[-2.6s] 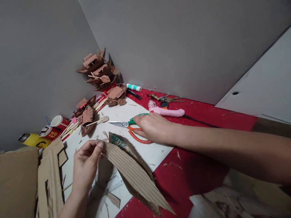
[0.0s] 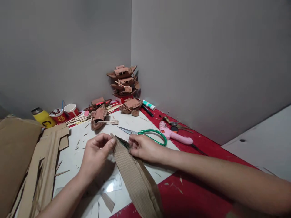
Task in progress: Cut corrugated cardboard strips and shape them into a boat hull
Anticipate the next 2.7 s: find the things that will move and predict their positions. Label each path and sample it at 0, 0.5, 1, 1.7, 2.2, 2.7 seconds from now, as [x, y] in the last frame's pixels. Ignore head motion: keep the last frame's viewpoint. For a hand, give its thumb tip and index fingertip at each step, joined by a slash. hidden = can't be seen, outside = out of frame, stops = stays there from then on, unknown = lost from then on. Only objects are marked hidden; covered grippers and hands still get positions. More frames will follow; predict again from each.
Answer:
pointed corrugated cardboard strip: [132, 177] [137, 177] [136, 177] [137, 180] [120, 151] [117, 149]
cardboard boat hull: [146, 177] [139, 183] [138, 182] [136, 183] [121, 158] [115, 159]
left hand: [115, 138]/[113, 142] [119, 141]/[117, 144] [123, 145]/[117, 132] [126, 143]/[124, 136] unknown
right hand: [133, 152]/[132, 149] [135, 151]/[132, 151] [136, 151]/[133, 151] [128, 148]/[128, 149] [132, 155]/[129, 148] [133, 163]/[131, 161]

